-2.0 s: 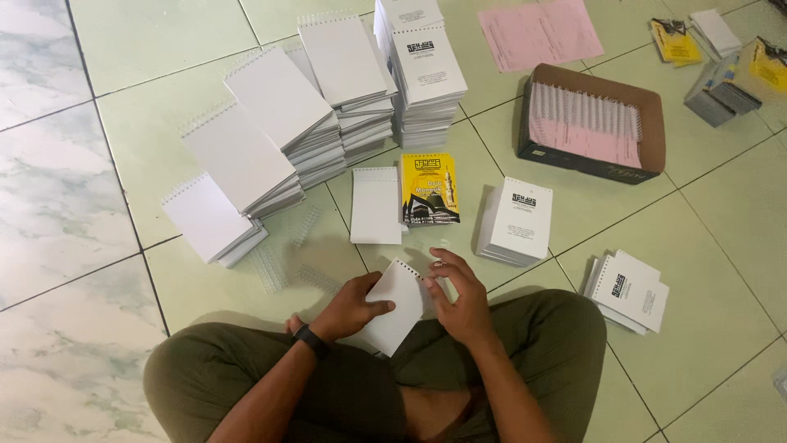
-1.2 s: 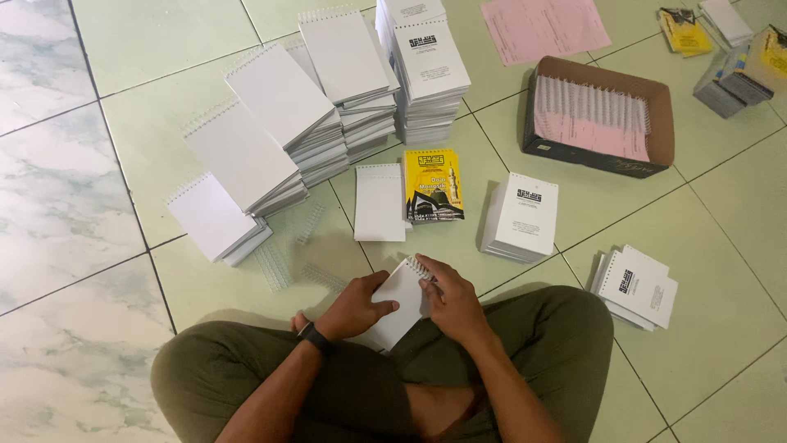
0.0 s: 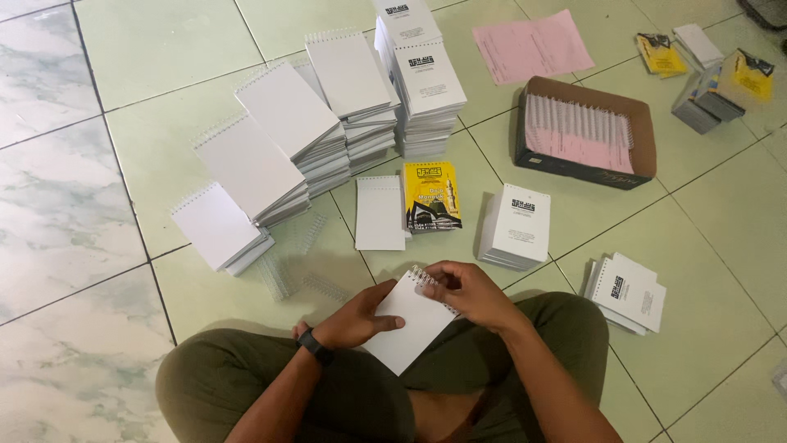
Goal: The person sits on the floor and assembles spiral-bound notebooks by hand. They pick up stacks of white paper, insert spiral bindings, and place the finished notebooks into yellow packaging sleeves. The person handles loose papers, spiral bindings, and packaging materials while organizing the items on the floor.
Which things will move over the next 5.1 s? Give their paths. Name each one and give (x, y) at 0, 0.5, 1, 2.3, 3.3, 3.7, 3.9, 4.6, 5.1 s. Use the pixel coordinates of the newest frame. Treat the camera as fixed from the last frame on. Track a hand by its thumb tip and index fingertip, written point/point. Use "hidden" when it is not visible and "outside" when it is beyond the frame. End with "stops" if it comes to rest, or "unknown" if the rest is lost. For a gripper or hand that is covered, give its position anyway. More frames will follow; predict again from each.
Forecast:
blank white notepad: (408, 320) (406, 331) (405, 335) (403, 336) (396, 337) (398, 338) (399, 336) (400, 326) (395, 322)
white spiral binding wire: (432, 285) (434, 297) (437, 303) (439, 310) (429, 292) (428, 292) (425, 290) (422, 281) (421, 279)
left hand: (412, 319)/(414, 291) (406, 324)/(410, 307) (402, 327)/(414, 299) (399, 337)/(412, 302) (393, 335)/(409, 293) (398, 333)/(411, 292) (399, 331)/(411, 290) (398, 319)/(404, 287) (399, 313)/(406, 281)
right hand: (419, 289)/(418, 280) (411, 283)/(412, 281) (411, 287)/(412, 285) (416, 298)/(425, 295) (414, 289)/(422, 298) (416, 293)/(430, 304) (418, 296)/(426, 303) (428, 291)/(431, 302) (425, 291)/(434, 295)

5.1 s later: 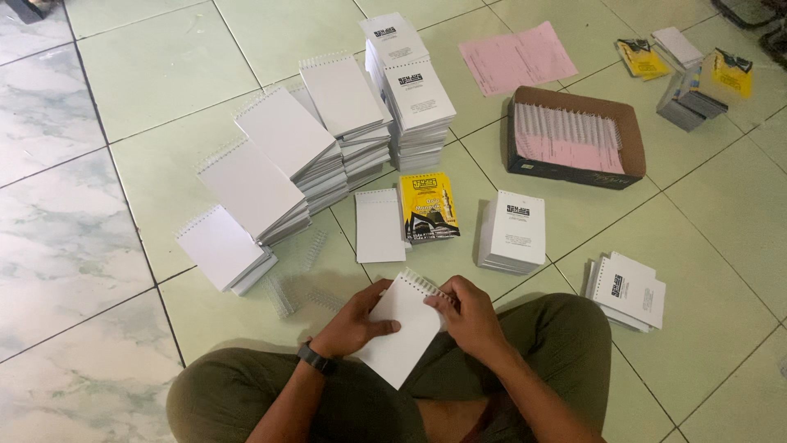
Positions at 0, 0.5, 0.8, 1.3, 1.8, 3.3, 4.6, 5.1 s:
blank white notepad: (401, 329) (400, 332) (399, 330) (399, 331) (401, 338) (397, 347) (369, 402) (393, 399)
white spiral binding wire: (424, 285) (423, 288) (424, 287) (424, 289) (425, 295) (458, 352) (446, 416) (434, 410)
left hand: (405, 320)/(410, 288) (403, 324)/(408, 289) (403, 322)/(407, 288) (402, 325)/(407, 291) (406, 335)/(412, 297) (409, 368)/(430, 357) (397, 415)/(408, 415) (380, 431)/(400, 399)
right hand: (428, 297)/(437, 301) (436, 302)/(446, 306) (434, 302)/(444, 303) (430, 308)/(441, 307) (424, 308)/(438, 307) (458, 375)/(456, 370) (465, 397)/(452, 384) (453, 390)/(442, 370)

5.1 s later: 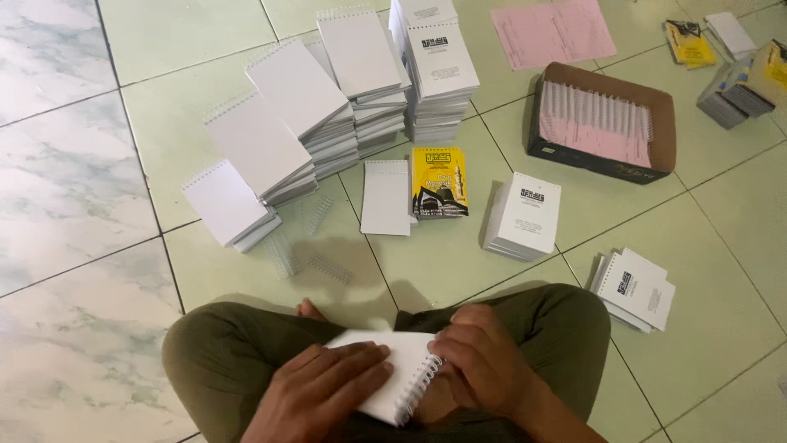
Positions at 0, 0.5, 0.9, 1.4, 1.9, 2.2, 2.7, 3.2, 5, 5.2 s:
blank white notepad: (379, 372) (382, 382) (376, 395) (360, 396) (339, 391) (328, 390) (194, 243) (221, 197) stops
white spiral binding wire: (419, 386) (405, 352) (390, 353) (380, 348) (363, 341) (340, 340) (158, 204) hidden hidden hidden
punched paper stack with black logo: (635, 287) (635, 287) (635, 287) (635, 287) (635, 287) (635, 287) (635, 287) (635, 287) (649, 287) (634, 256)
left hand: (362, 401)/(386, 372) (361, 399)/(372, 362) (358, 411)/(371, 378) (350, 403)/(351, 379) (334, 399)/(334, 368) (323, 402)/(322, 374) (194, 247)/(177, 236) (233, 215)/(205, 215) unknown
right hand: (441, 370)/(432, 348) (406, 370)/(412, 353) (398, 361)/(394, 357) (370, 362)/(386, 351) (368, 371)/(378, 353) (332, 346)/(343, 344) (389, 290)/(387, 273) (432, 296)/(430, 288) (656, 293)/(661, 274) (650, 277)/(652, 255)

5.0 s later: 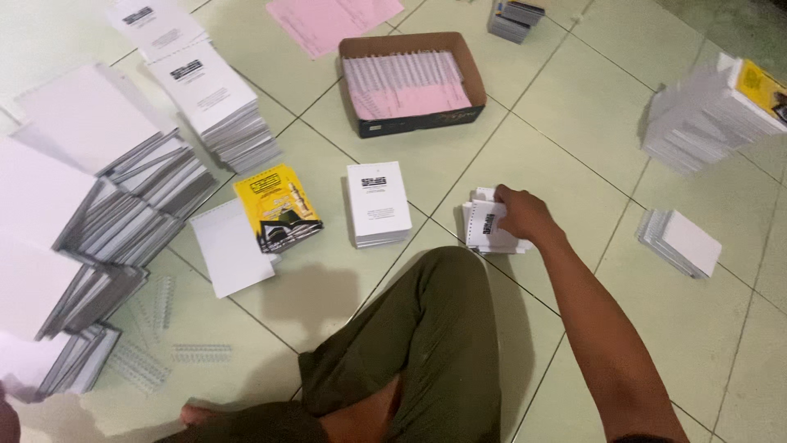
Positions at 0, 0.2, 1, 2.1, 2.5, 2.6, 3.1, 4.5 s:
punched paper stack with black logo: (496, 221) (453, 211) (251, 306) (194, 334) (174, 343) (172, 344) (164, 353) (165, 381)
yellow printed cover: (278, 207) (278, 207) (278, 207) (270, 208) (269, 211) (268, 212) (279, 214) (175, 326)
right hand: (502, 224)/(500, 205) (478, 222)/(473, 201) (284, 304)/(279, 286) (284, 243)/(274, 240) (270, 248)/(272, 249) (273, 243)/(272, 244) (278, 249)/(282, 244) (220, 290)/(223, 293)

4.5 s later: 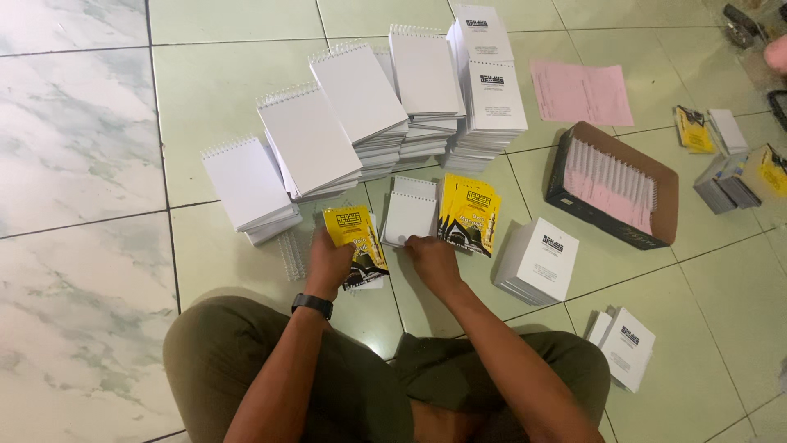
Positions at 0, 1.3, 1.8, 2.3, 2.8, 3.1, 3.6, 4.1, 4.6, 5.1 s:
punched paper stack with black logo: (366, 282) (374, 293) (371, 289) (412, 280) (449, 271) (448, 281) (454, 281) (445, 279) (446, 273) (250, 235)
yellow printed cover: (357, 244) (369, 251) (363, 250) (355, 226) (421, 267) hidden hidden hidden hidden hidden
white punched cover sheet: (408, 215) (413, 209) (412, 224) (389, 251) (445, 277) (443, 288) (448, 290) (440, 287) (441, 281) (248, 235)
white spiral binding wire: (349, 277) (349, 277) (349, 277) (349, 277) (349, 277) (349, 277) (349, 277) (349, 277) (349, 277) (342, 256)
left hand: (355, 246)/(343, 231) (369, 256)/(361, 237) (364, 256)/(357, 237) (380, 242)/(372, 232) (434, 276)/(423, 254) (436, 286)/(438, 266) (434, 285)/(422, 251) (425, 286)/(414, 255) (437, 286)/(427, 268) (246, 246)/(216, 225)
right hand: (411, 242)/(409, 245) (405, 234)/(418, 244) (431, 229)/(429, 224) (379, 282)/(399, 254) (458, 295)/(462, 276) (451, 298)/(462, 277) (458, 299)/(499, 273) (451, 303)/(454, 287) (451, 295)/(448, 291) (325, 244)/(323, 232)

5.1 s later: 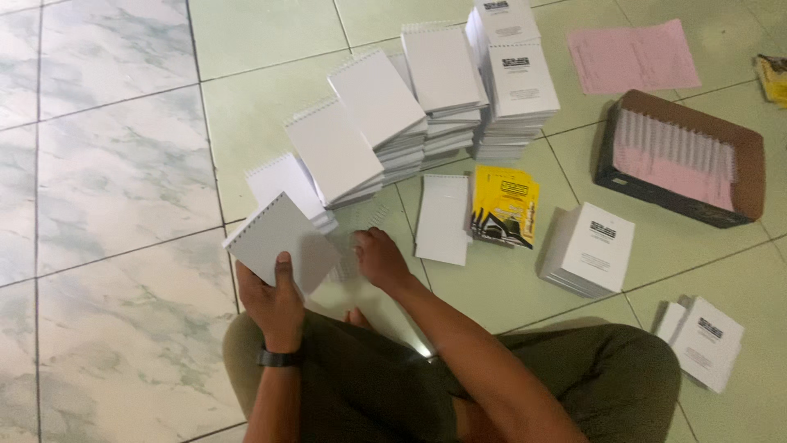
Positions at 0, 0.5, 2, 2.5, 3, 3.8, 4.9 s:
punched paper stack with black logo: (282, 246) (294, 248) (529, 416) (532, 427) (525, 426) (521, 429) (506, 416)
white punched cover sheet: (282, 246) (294, 248) (529, 416) (532, 427) (525, 426) (521, 429) (506, 416)
white spiral binding wire: (376, 259) (365, 238) (545, 357) (539, 370) (543, 373) (540, 378) (532, 376)
left hand: (278, 257)/(251, 240) (286, 255)/(272, 239) (523, 419)/(523, 356) (511, 434)/(530, 368) (502, 435)/(517, 382) (495, 440)/(499, 392) (483, 431)/(480, 365)
right hand: (358, 248)/(355, 237) (371, 253)/(373, 241) (548, 372)/(550, 368) (521, 385)/(545, 383) (525, 375)/(533, 373) (534, 388)/(542, 382) (528, 400)/(551, 397)

